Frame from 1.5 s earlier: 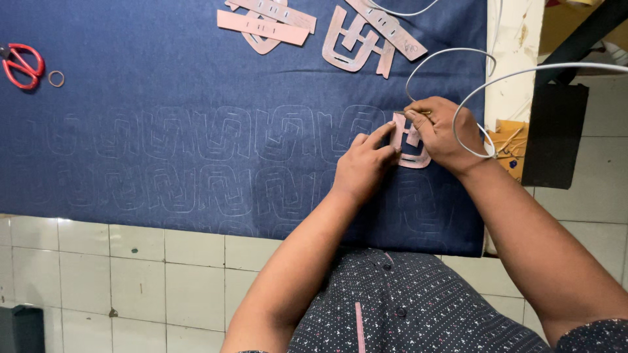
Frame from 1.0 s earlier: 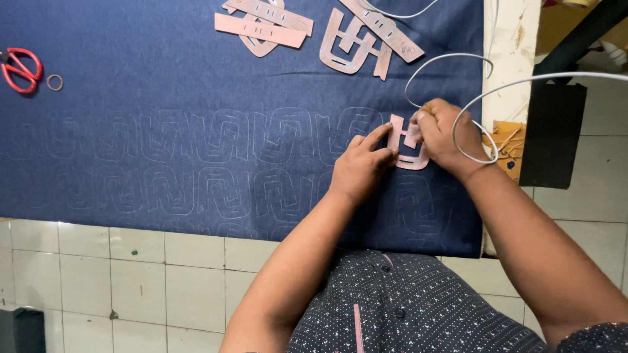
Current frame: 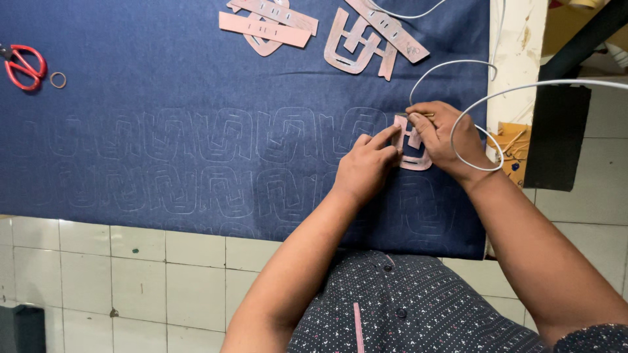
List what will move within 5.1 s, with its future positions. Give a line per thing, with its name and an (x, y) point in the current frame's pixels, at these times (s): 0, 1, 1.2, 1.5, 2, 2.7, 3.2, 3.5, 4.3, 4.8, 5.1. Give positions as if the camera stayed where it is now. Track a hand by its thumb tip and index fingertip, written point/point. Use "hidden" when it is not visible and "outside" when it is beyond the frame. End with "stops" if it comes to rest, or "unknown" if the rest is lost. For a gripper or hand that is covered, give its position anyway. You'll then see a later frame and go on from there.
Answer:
thin gold marking pen: (421, 115) (433, 131) (423, 140) (435, 146) (448, 132) (442, 130) (448, 125) (459, 134) (448, 161) (405, 162) (434, 140)
left hand: (395, 162)/(397, 155) (396, 159)/(391, 156) (395, 160)/(391, 157) (395, 157)/(394, 153) (397, 160)/(420, 141) (397, 159)/(420, 142) (397, 158)/(419, 142) (398, 158)/(418, 142) (396, 156)/(399, 139) (394, 168)/(397, 145) (398, 162)/(397, 145)
right hand: (415, 115)/(410, 111) (425, 132)/(422, 130) (418, 143)/(416, 139) (431, 152)/(434, 148) (439, 134)/(441, 131) (436, 132)/(438, 127) (445, 128)/(444, 124) (453, 135)/(454, 131) (442, 165)/(444, 160) (401, 165)/(399, 159) (427, 140)/(427, 138)

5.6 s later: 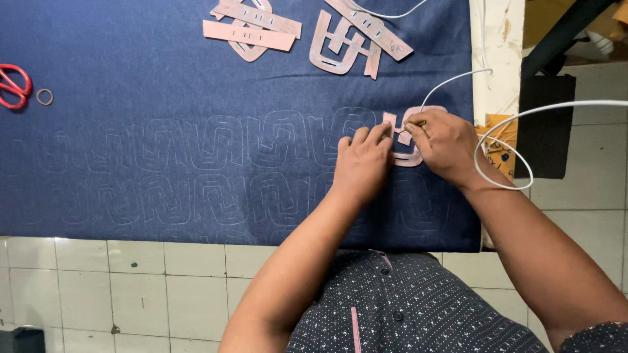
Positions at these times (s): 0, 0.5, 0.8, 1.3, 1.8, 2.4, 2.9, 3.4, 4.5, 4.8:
thin gold marking pen: (415, 125) (425, 104) (455, 112) (466, 162) (459, 160) (459, 145) (440, 119) (436, 135) (423, 156) (421, 164)
left hand: (389, 153)/(389, 141) (400, 160)/(409, 136) (407, 162)/(423, 143) (403, 161)/(423, 144) (403, 164)/(423, 145) (405, 164)/(423, 145) (405, 165)/(423, 146) (400, 164)/(420, 142) (387, 157)/(403, 126) (389, 159)/(404, 128)
right hand: (410, 127)/(411, 123) (421, 108)/(420, 105) (449, 114)/(449, 111) (462, 166)/(464, 162) (452, 163)/(453, 158) (449, 145)/(452, 144) (435, 123)/(435, 118) (433, 136)/(428, 131) (415, 159)/(417, 154) (413, 168)/(415, 162)

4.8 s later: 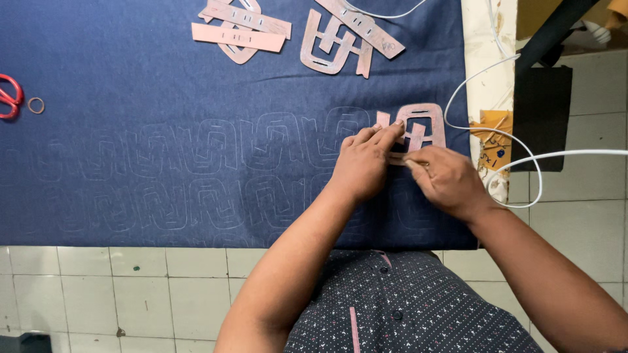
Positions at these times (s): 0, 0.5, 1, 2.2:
pink S-shaped cutout template: (411, 134) (411, 135) (407, 131) (340, 176)
thin gold marking pen: (417, 162) (434, 115) (449, 130) (451, 128)
left hand: (385, 157)/(399, 125) (379, 157)/(400, 125) (378, 160)/(403, 133) (321, 187)/(310, 172)
right hand: (409, 165)/(411, 160) (429, 112)/(428, 109) (453, 132)/(446, 135) (454, 130)/(447, 125)

